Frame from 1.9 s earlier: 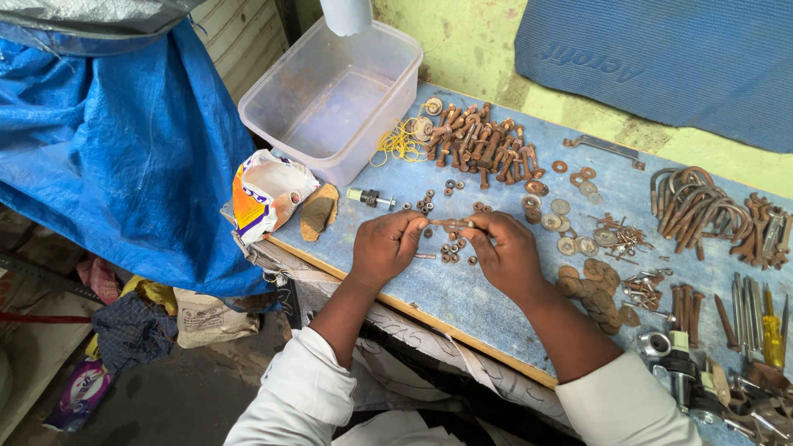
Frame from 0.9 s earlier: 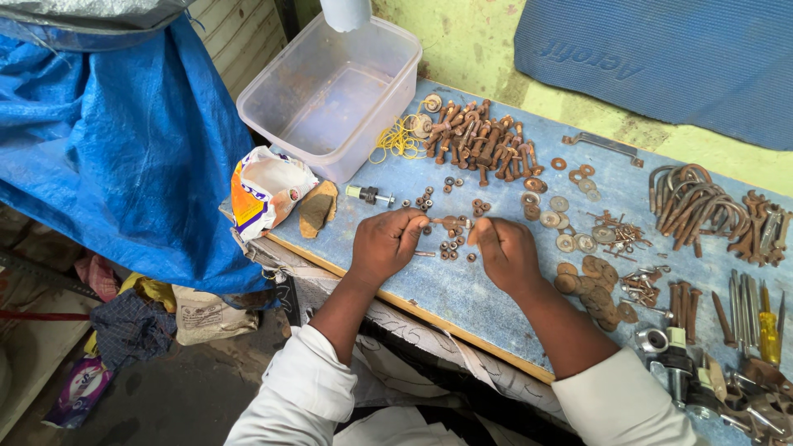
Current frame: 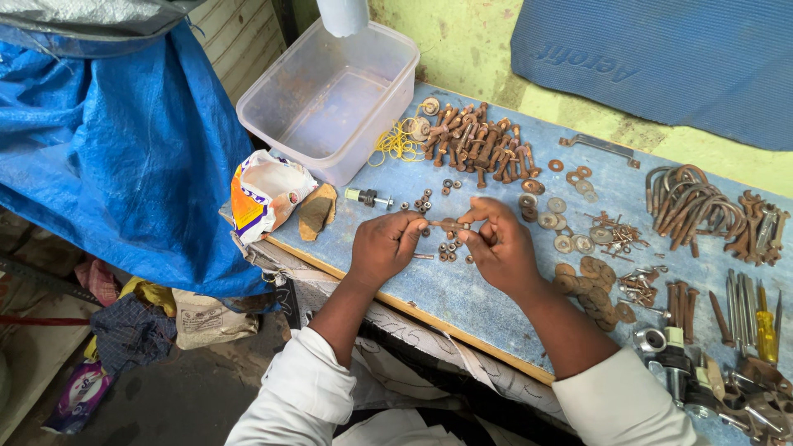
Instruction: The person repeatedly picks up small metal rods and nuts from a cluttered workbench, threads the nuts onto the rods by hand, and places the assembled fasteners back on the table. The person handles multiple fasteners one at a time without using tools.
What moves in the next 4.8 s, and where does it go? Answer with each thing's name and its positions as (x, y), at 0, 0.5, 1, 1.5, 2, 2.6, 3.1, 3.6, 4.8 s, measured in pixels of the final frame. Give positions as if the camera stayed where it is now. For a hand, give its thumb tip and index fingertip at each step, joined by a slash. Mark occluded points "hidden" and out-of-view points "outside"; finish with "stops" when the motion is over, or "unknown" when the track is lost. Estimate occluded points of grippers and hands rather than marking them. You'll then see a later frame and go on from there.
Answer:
rusty J-shaped hook bolt: (437, 224) (451, 224) (683, 230) outside outside outside stops
long rusty J-shaped hook bolt: hidden hidden hidden hidden hidden hidden (724, 178) (708, 159) (359, 176)
left hand: (424, 221)/(421, 220) (420, 220)/(422, 218) (437, 224)/(434, 208) (437, 226)/(436, 214) (434, 224)/(432, 212) (419, 212)/(413, 187) (431, 217)/(422, 192) (443, 216)/(431, 181) (352, 189)/(369, 192)
right hand: (465, 234)/(474, 202) (463, 239)/(459, 231) (649, 195)/(643, 191) outside outside (731, 203)/(747, 207) (744, 190)/(745, 192) (737, 180)/(729, 175) (562, 189)/(563, 180)

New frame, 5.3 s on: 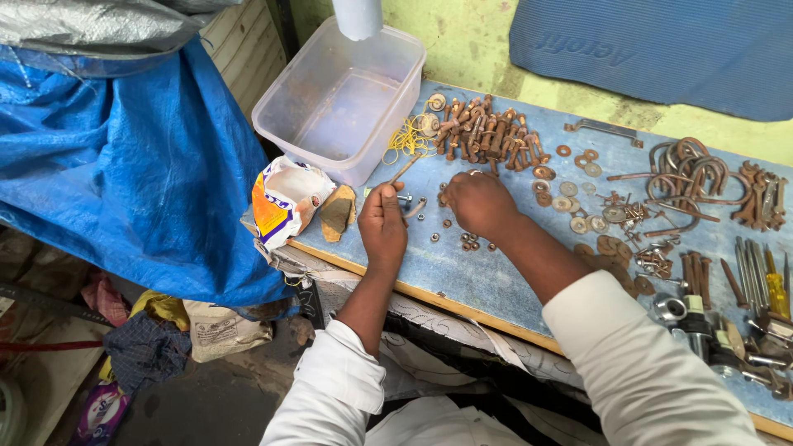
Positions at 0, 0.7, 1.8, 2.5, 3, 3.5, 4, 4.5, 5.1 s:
long rusty J-shaped hook bolt: (399, 175) (454, 198) (458, 204) stops
left hand: (390, 189)/(403, 188) (439, 203)/(439, 199) (449, 207)/(447, 207) stops
right hand: (454, 200)/(451, 202) (495, 204)/(492, 193) (491, 209)/(488, 198) (498, 207)/(495, 194) (490, 210)/(486, 199) (489, 206)/(486, 210) (491, 211)/(489, 195) stops

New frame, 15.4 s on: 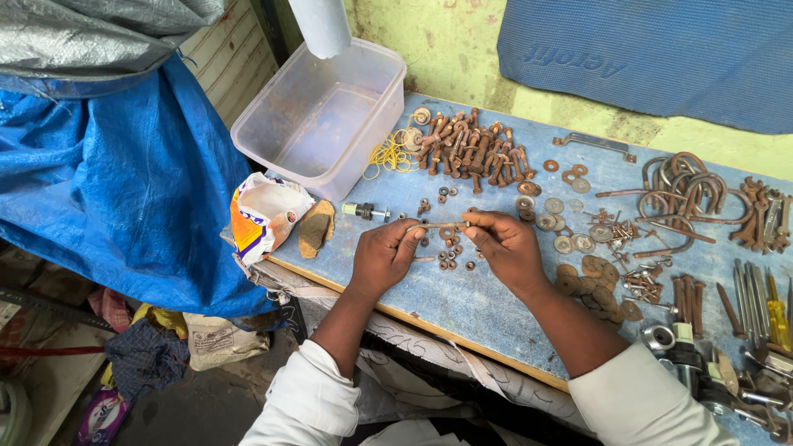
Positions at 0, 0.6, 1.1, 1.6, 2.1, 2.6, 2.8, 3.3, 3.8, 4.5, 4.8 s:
long rusty J-shaped hook bolt: (436, 225) (436, 226) (435, 227) (437, 227) (409, 197) (422, 206) (430, 215) (436, 221) (441, 222) (438, 221) (418, 201)
small metal nut: (467, 224) (467, 224) (466, 225) (470, 224) (474, 210) hidden hidden hidden hidden hidden hidden
left hand: (423, 230)/(422, 227) (423, 230)/(421, 227) (424, 232)/(422, 232) (426, 230)/(423, 232) (395, 208)/(404, 211) (407, 211)/(412, 213) (414, 220)/(417, 221) (423, 224)/(423, 224) (427, 229)/(424, 227) (419, 222)/(422, 227) (403, 210)/(407, 216)
right hand: (469, 233)/(465, 218) (469, 233)/(464, 219) (467, 232)/(462, 221) (469, 229)/(467, 222) (492, 220)/(477, 208) (469, 230)/(463, 225) (470, 222)/(466, 211) (471, 226)/(467, 215) (473, 223)/(467, 214) (468, 226)/(472, 216) (477, 246)/(469, 237)

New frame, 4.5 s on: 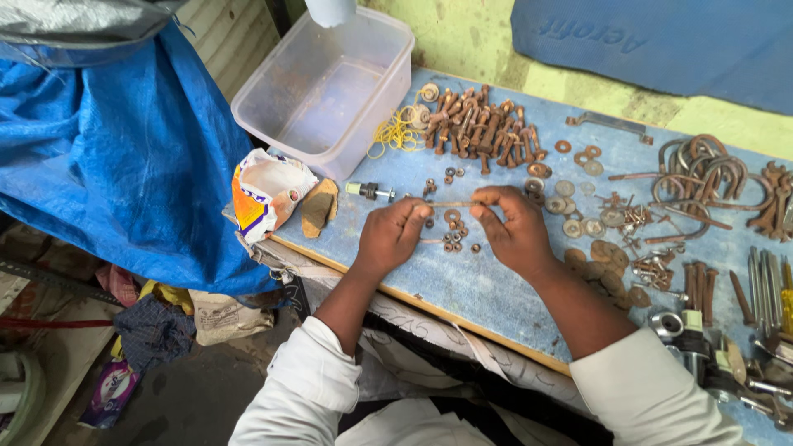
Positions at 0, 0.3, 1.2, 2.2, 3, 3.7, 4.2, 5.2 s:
long rusty J-shaped hook bolt: (444, 204) (423, 184) (440, 207) stops
left hand: (424, 206)/(427, 210) (407, 193)/(412, 198) (425, 210)/(424, 211) (426, 213)/(424, 212) (428, 218)/(425, 215) stops
right hand: (475, 210)/(478, 199) (483, 231)/(475, 221) (488, 203)/(483, 193) (476, 215)/(473, 200) (477, 212)/(469, 206) (483, 210)/(471, 204) (481, 211)/(474, 199) (475, 211)/(474, 210)

